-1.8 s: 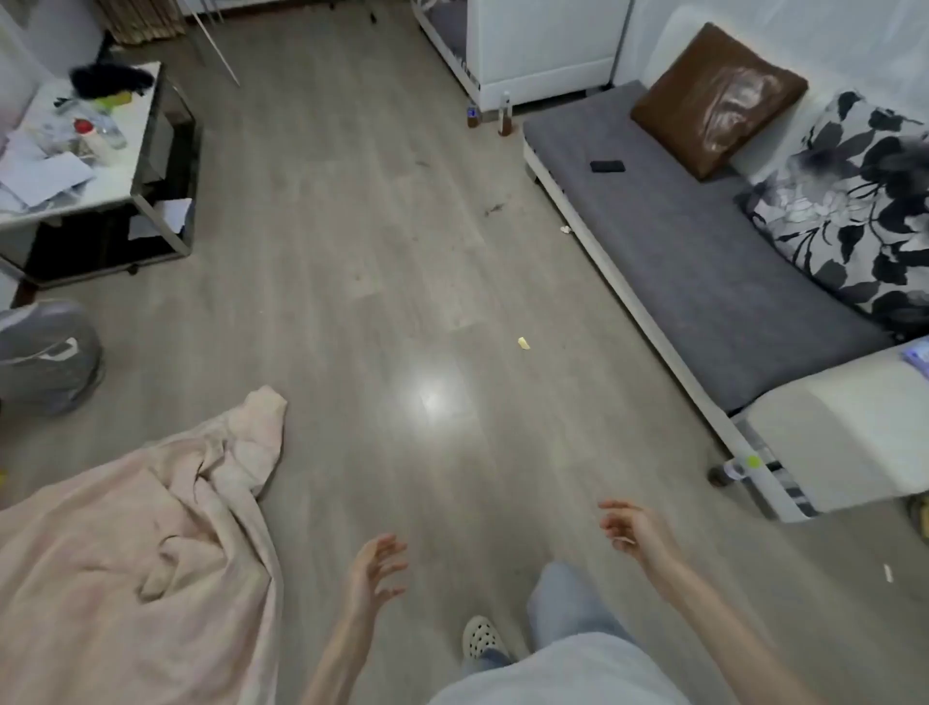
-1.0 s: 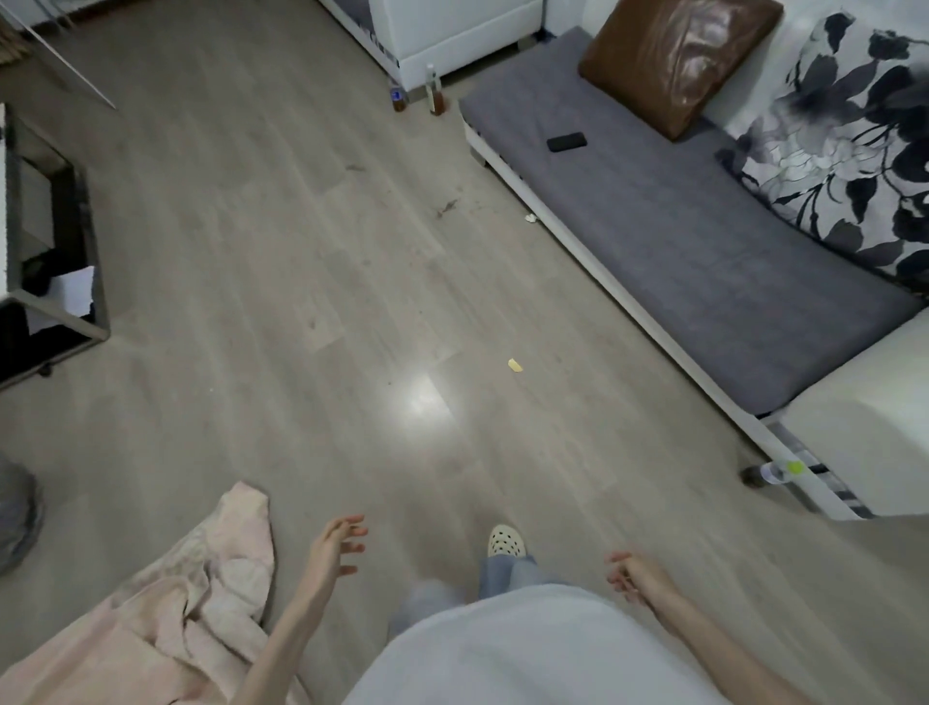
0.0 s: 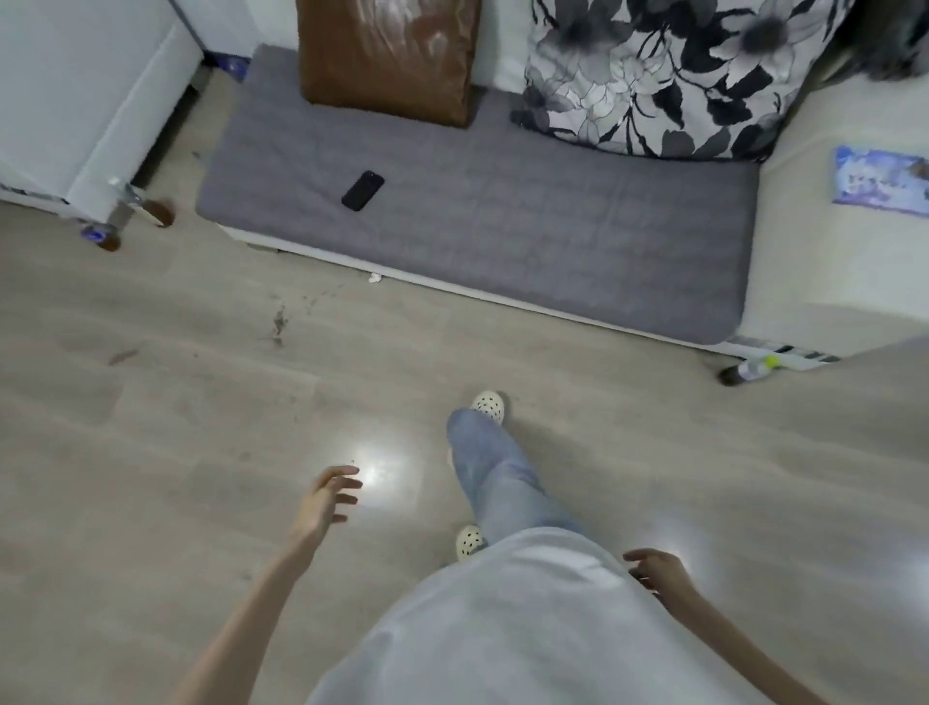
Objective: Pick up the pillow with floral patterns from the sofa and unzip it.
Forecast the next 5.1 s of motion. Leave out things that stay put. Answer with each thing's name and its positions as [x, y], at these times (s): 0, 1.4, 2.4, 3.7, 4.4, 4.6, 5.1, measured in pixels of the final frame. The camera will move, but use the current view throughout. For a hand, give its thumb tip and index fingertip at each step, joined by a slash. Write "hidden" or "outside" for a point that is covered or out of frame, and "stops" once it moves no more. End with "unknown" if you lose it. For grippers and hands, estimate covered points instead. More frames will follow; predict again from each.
black and white floral pillowcase: [668, 73] [668, 73] [659, 47] [599, 241] [612, 220] [608, 217] [607, 225]
left hand: [344, 481]/[358, 474] [508, 44]/[518, 48] outside [548, 129]/[551, 133] [532, 149]/[535, 144] [529, 207]/[527, 213] [492, 241]/[495, 244]
right hand: [645, 581]/[625, 571] [626, 55]/[617, 52] [673, 6]/[672, 10] [613, 141]/[607, 145] [608, 154]/[601, 152] [585, 222]/[578, 213] [552, 269]/[554, 261]

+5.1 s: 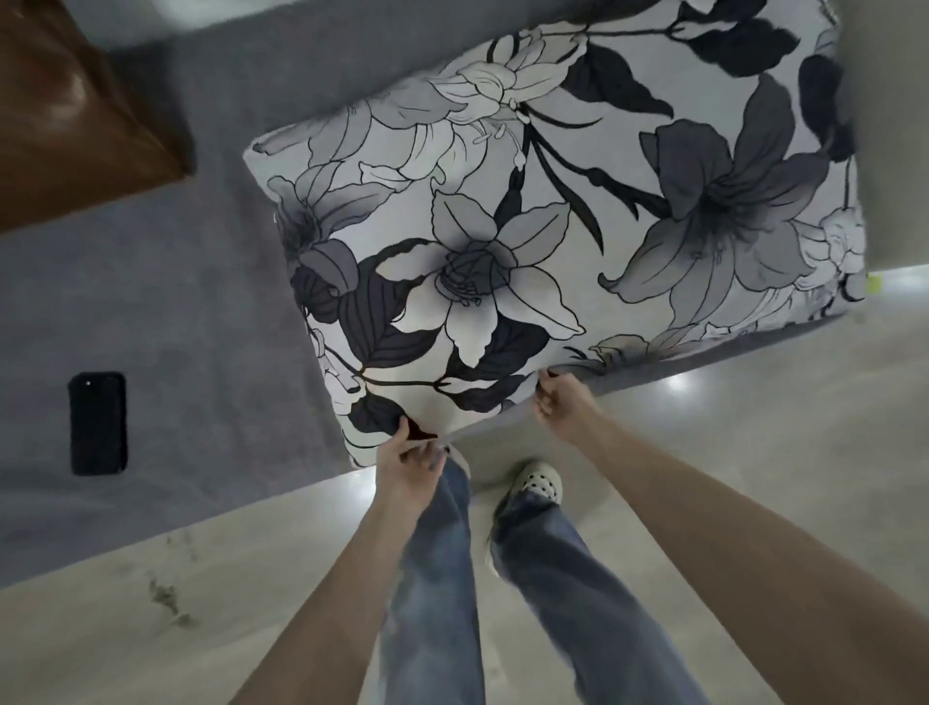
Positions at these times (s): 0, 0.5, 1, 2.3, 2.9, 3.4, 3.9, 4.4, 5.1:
black and white floral pillowcase: [559, 211] [682, 88] outside outside outside outside outside outside outside
left hand: [413, 417]/[422, 421] [320, 379]/[320, 371] outside outside outside outside outside outside outside
right hand: [542, 387]/[543, 384] [624, 243]/[633, 284] outside outside outside outside outside outside outside

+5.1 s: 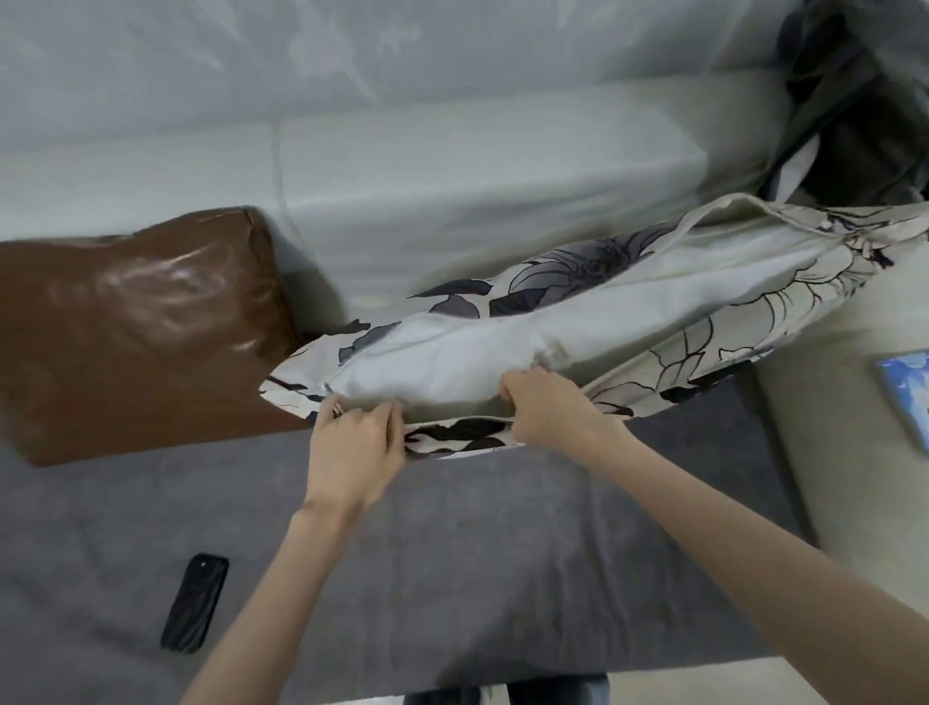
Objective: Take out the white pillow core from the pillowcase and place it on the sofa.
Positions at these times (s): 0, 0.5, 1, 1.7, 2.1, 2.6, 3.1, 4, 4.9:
black and white floral pillowcase: [610, 371] [614, 381] [621, 389] [626, 456] [606, 449] [474, 432] [346, 489] [326, 546] [360, 578]
white pillow core: [581, 327] [554, 323] [556, 369] [564, 405] [852, 325] hidden [562, 572] [481, 704] outside
left hand: [388, 411]/[387, 439] [364, 426]/[352, 407] [367, 450]/[344, 380] [376, 460]/[394, 442] [476, 409]/[495, 383] [566, 255]/[625, 181] [236, 572]/[252, 461] [55, 686]/[95, 495] [182, 590]/[189, 585]
right hand: [526, 414]/[509, 395] [391, 403]/[375, 340] [397, 413]/[380, 373] [595, 380]/[583, 389] outside unknown

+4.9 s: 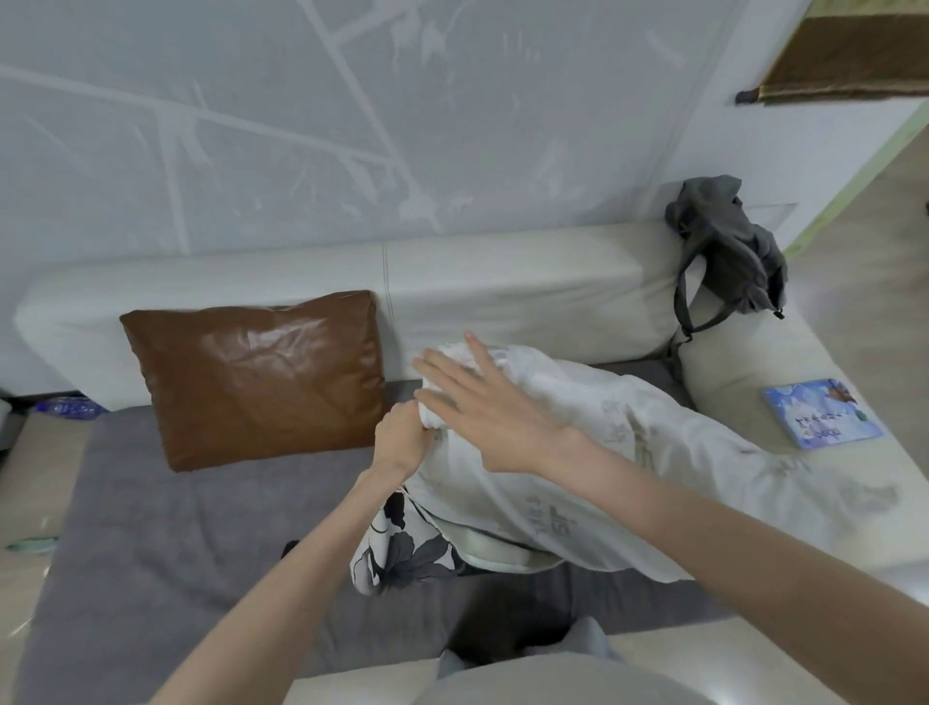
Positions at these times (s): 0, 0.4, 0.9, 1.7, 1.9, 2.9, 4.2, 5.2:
black and white floral pillowcase: [428, 538] [444, 527] [468, 515] [499, 505] [499, 505] [499, 505] [471, 496] [482, 479]
white pillow core: [617, 465] [645, 427] [721, 397] [526, 364] [521, 367] [554, 331] [509, 335] [509, 335]
left hand: [425, 423]/[424, 425] [514, 386]/[500, 395] [549, 435]/[526, 376] [642, 317]/[651, 323] [579, 298]/[593, 296] [520, 320]/[523, 295] [420, 447]/[411, 431] [396, 447]/[382, 449]
right hand: [491, 423]/[430, 381] [533, 380]/[529, 361] [751, 289]/[742, 267] [707, 357]/[710, 327] [694, 328]/[678, 309] [642, 345]/[621, 342] [576, 478]/[579, 459] [597, 423]/[595, 427]

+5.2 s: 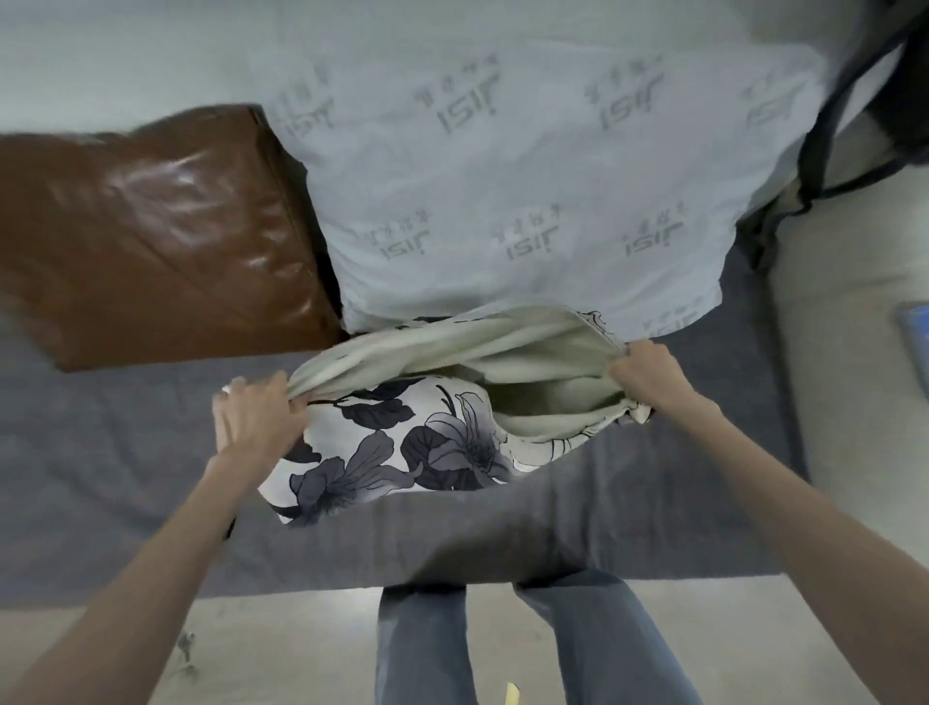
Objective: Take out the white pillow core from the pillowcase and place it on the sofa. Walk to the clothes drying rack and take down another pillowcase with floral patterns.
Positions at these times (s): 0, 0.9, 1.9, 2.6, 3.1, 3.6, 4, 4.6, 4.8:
black and white floral pillowcase: [450, 414] [416, 433] [277, 474] [211, 421] [196, 413] [196, 413] [196, 413] hidden hidden
left hand: [297, 395]/[277, 397] [44, 524]/[103, 548] outside outside outside outside outside outside outside
right hand: [628, 373]/[622, 375] [545, 316]/[513, 331] outside [158, 517]/[170, 507] outside outside outside outside outside

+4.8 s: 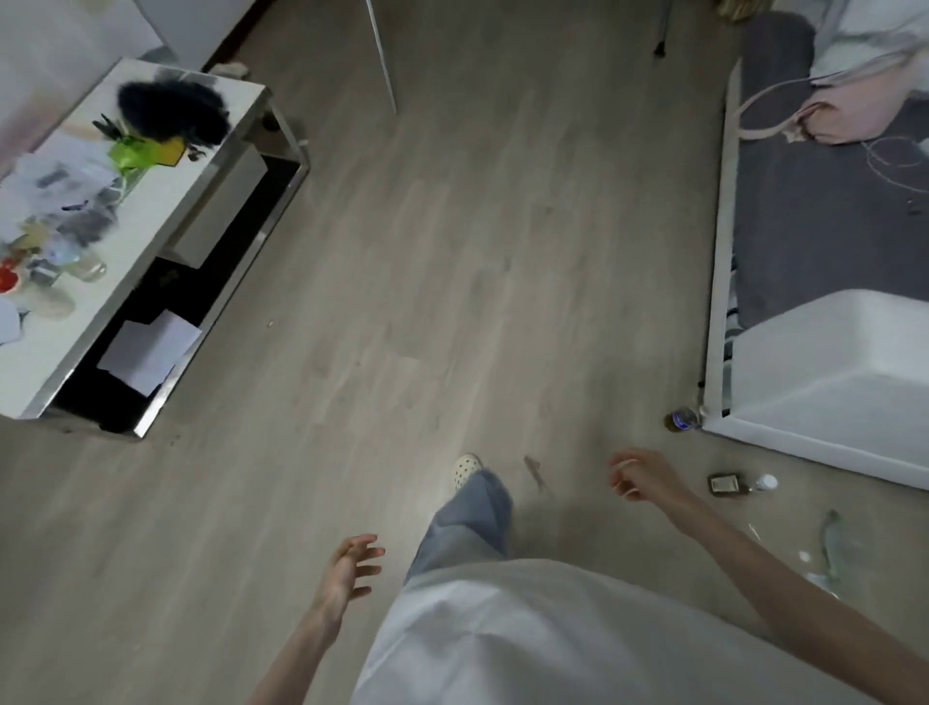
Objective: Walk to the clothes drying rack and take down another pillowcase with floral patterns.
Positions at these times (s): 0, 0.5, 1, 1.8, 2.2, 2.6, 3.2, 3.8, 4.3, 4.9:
left hand: [361, 548]/[379, 542] [371, 287]/[384, 284] [389, 185]/[398, 192] [386, 1]/[393, 11] outside outside outside outside outside outside
right hand: [625, 478]/[609, 468] [613, 385]/[600, 382] [577, 174]/[564, 172] [549, 79]/[541, 78] outside outside outside outside outside outside

